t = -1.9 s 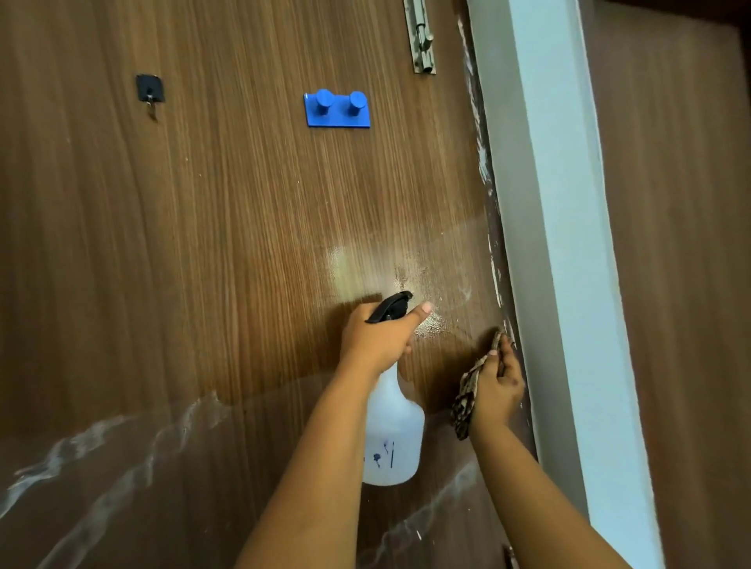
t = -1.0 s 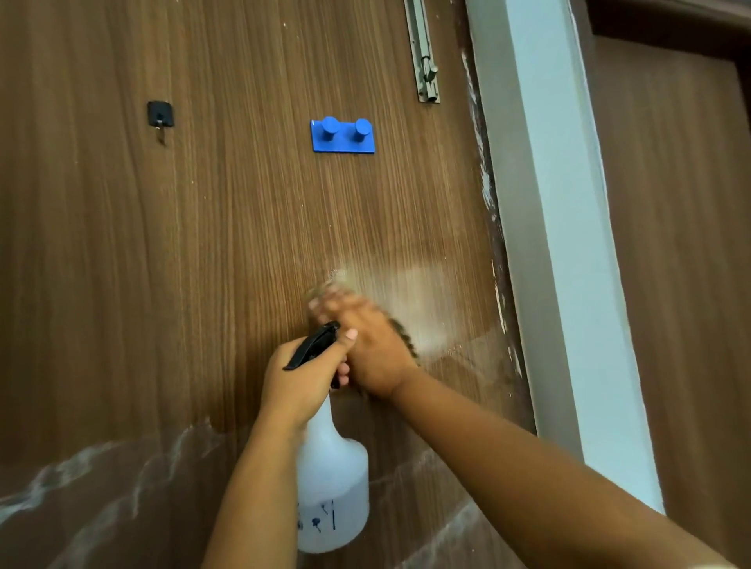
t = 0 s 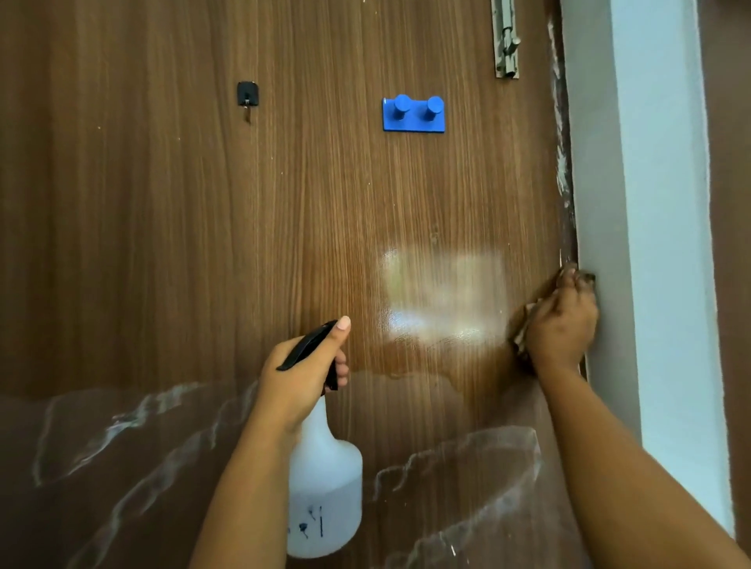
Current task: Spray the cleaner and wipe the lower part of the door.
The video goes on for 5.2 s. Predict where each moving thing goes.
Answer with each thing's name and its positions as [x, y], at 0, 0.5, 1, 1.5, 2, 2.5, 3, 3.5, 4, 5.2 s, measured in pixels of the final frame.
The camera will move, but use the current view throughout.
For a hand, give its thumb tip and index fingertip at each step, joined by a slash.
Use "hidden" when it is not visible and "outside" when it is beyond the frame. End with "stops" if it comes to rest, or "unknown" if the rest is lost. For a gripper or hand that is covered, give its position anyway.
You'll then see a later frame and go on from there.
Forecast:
white spray bottle with black trigger: [318, 460] [325, 498] [322, 557] outside outside outside [247, 558] [345, 550] [365, 565] [311, 547]
brown patterned cleaning cloth: [540, 314] [522, 347] [499, 403] [470, 408] [471, 401] [317, 420] [338, 436] [533, 424] [461, 430] [415, 361]
left hand: [344, 318]/[347, 355] [354, 364]/[359, 396] [361, 428]/[354, 439] [337, 451]/[325, 456] [274, 446]/[276, 448] [259, 457]/[261, 457] [298, 435]/[299, 443] [394, 441]/[388, 460] [409, 457]/[401, 475] [347, 421]/[341, 432]
right hand: [557, 300]/[570, 273] [527, 336]/[527, 317] [504, 396]/[514, 369] [475, 397]/[492, 372] [478, 390]/[492, 367] [303, 429]/[283, 396] [316, 456]/[300, 425] [548, 410]/[561, 389] [453, 429]/[449, 389] [416, 363]/[420, 345]

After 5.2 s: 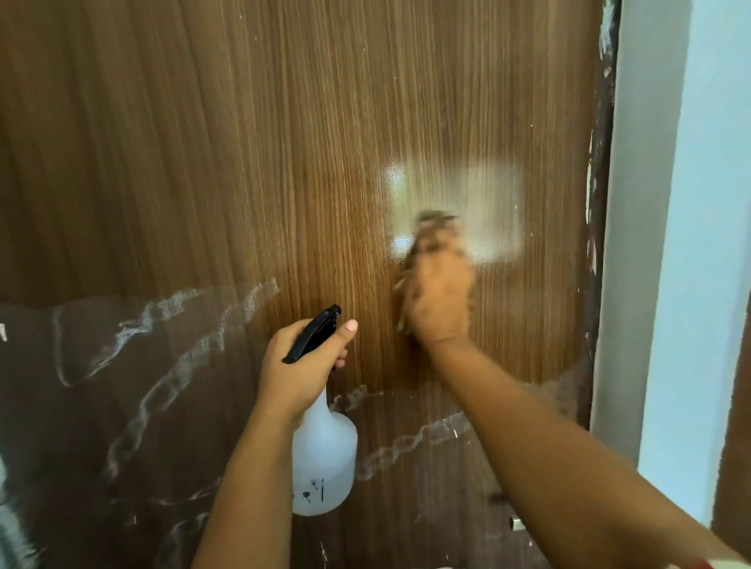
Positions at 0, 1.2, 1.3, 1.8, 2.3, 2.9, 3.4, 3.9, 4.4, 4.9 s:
white spray bottle with black trigger: [320, 429] [204, 503] [195, 502] [135, 493] [63, 522] [2, 516] outside outside outside outside
brown patterned cleaning cloth: [420, 264] [450, 259] [440, 261] [274, 260] [256, 235] [239, 238] [167, 367] [116, 221] [90, 360] outside
left hand: [349, 321]/[344, 332] [236, 368]/[238, 379] [226, 368]/[225, 375] [174, 359]/[178, 371] [141, 401]/[142, 403] [71, 386]/[83, 401] outside/[29, 401] outside/[3, 413] outside outside
right hand: [421, 266]/[426, 247] [463, 249]/[477, 216] [449, 254]/[470, 222] [263, 254]/[240, 217] [252, 230]/[259, 190] [238, 232]/[233, 186] [136, 396]/[105, 372] [90, 205]/[74, 166] [50, 385]/[28, 363] outside

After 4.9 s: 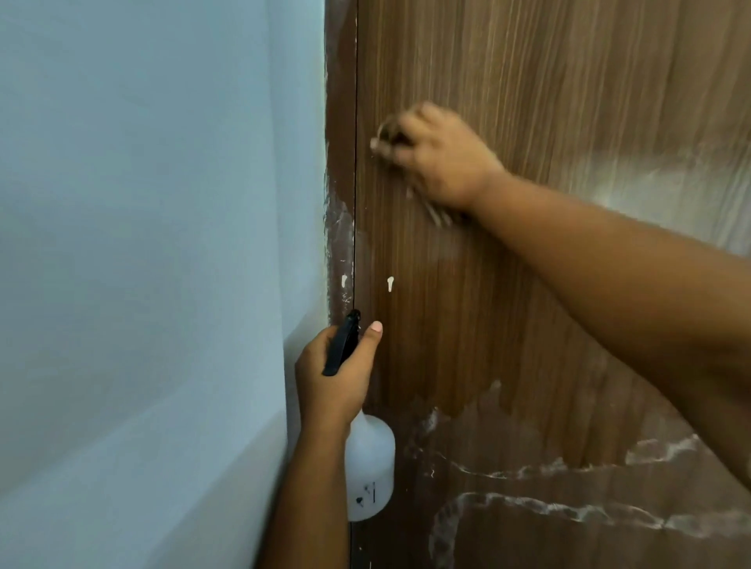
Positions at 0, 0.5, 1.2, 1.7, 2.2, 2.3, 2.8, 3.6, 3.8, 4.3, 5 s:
white spray bottle with black trigger: [365, 434] [359, 449] [362, 463] [393, 477] [401, 485] [389, 478] [376, 477] [509, 500] [544, 504] [692, 537] outside
brown patterned cleaning cloth: [420, 174] [392, 320] [393, 186] [418, 362] [580, 389] [525, 380] [371, 379] [563, 405] [570, 414] outside outside
left hand: [369, 320]/[365, 337] [376, 336]/[370, 349] [363, 336]/[370, 366] [398, 353]/[405, 375] [408, 364]/[409, 394] [398, 361]/[396, 381] [390, 373]/[387, 376] [536, 400]/[530, 420] [570, 402]/[561, 418] [722, 427]/[696, 452] outside
right hand: [403, 165]/[376, 131] [376, 359]/[361, 315] [384, 197]/[374, 149] [394, 377]/[394, 335] [585, 375]/[613, 348] [521, 367]/[545, 341] [342, 393]/[350, 358] [536, 406]/[536, 382] [540, 429]/[537, 399] outside outside

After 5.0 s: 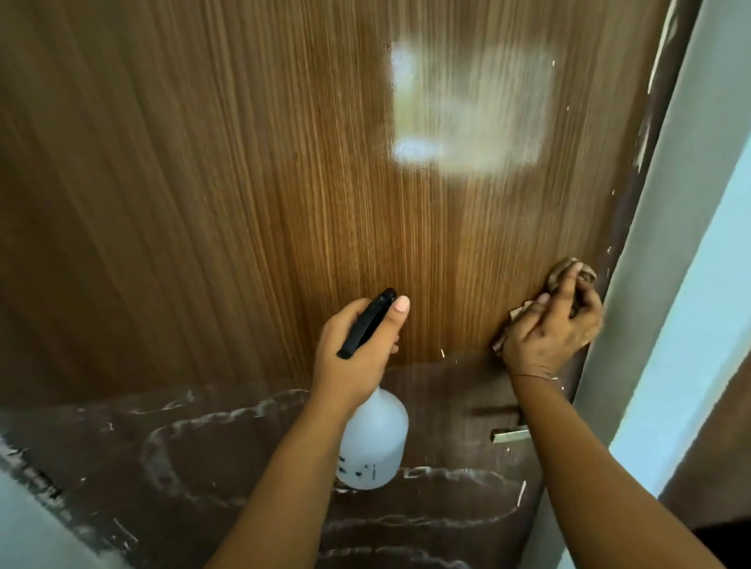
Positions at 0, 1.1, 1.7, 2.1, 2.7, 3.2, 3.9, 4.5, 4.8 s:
white spray bottle with black trigger: [373, 408] [421, 407] [401, 436] [376, 457] [345, 477] [335, 530] [308, 531] outside outside
brown patterned cleaning cloth: [542, 302] [478, 366] [492, 361] [448, 364] [466, 347] [486, 289] [402, 387] [345, 432] [239, 296]
left hand: [403, 299]/[400, 324] [453, 303]/[450, 328] [435, 322]/[431, 344] [415, 349]/[404, 371] [380, 368]/[365, 390] [377, 418]/[358, 439] [343, 424]/[332, 434] [258, 452]/[254, 471] [216, 455]/[207, 485]
right hand: [546, 295]/[578, 269] [509, 344]/[560, 362] [519, 351]/[558, 358] [423, 389]/[442, 346] [447, 362]/[478, 321] [476, 308]/[509, 266] [366, 401]/[328, 393] [324, 465]/[297, 460] [213, 293]/[185, 261]

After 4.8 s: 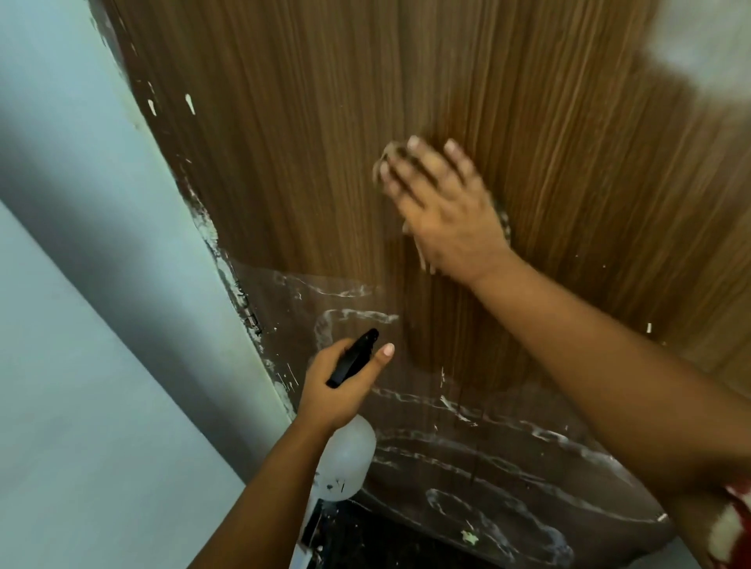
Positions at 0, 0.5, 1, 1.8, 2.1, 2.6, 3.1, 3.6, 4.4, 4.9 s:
white spray bottle with black trigger: [350, 431] [307, 423] [265, 396] [226, 375] [219, 378] [219, 359] [209, 357] [213, 365] [254, 393] [346, 400]
brown patterned cleaning cloth: [437, 205] [418, 167] [380, 345] [292, 281] [308, 310] [207, 129] [237, 250] [285, 318] [448, 357] [507, 368]
left hand: [388, 347]/[370, 368] [354, 350]/[341, 367] [301, 326]/[304, 328] [248, 307]/[241, 317] [237, 303]/[237, 308] [222, 295]/[220, 309] [214, 296]/[209, 312] [217, 300]/[225, 307] [275, 326]/[274, 329] [389, 339]/[387, 349]
right hand: [412, 198]/[396, 159] [397, 170]/[401, 127] [362, 371]/[357, 363] [275, 294]/[263, 274] [283, 325]/[276, 317] [197, 128]/[173, 99] [223, 258]/[211, 232] [266, 330]/[258, 311] [446, 351]/[479, 333] unknown

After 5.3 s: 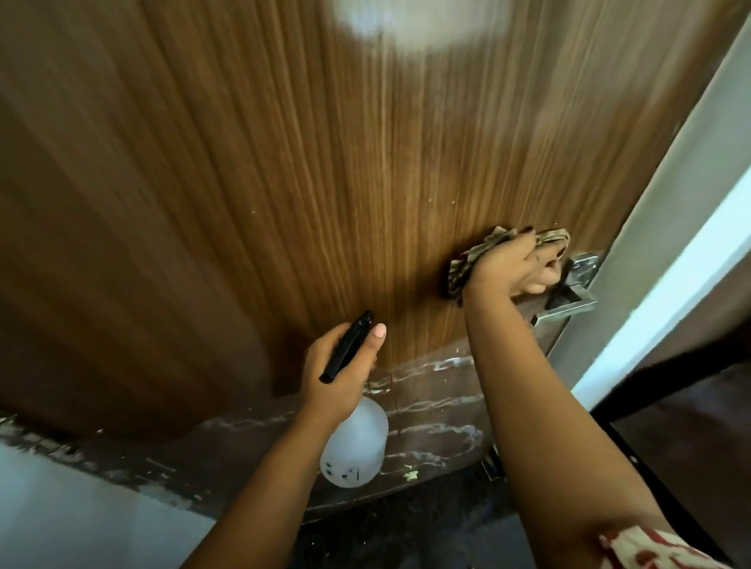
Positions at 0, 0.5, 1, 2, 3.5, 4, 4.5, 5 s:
white spray bottle with black trigger: [358, 414] [437, 388] [464, 384] [499, 384] [524, 378] [510, 377] [467, 362] [441, 358]
brown patterned cleaning cloth: [442, 315] [496, 298] [513, 301] [550, 346] [559, 343] [503, 341] [499, 313] [501, 301]
left hand: [381, 325]/[376, 348] [468, 308]/[456, 330] [495, 307]/[478, 317] [530, 306]/[508, 327] [568, 311]/[545, 326] [547, 306]/[528, 320] [512, 295]/[498, 309] [503, 291]/[472, 314]

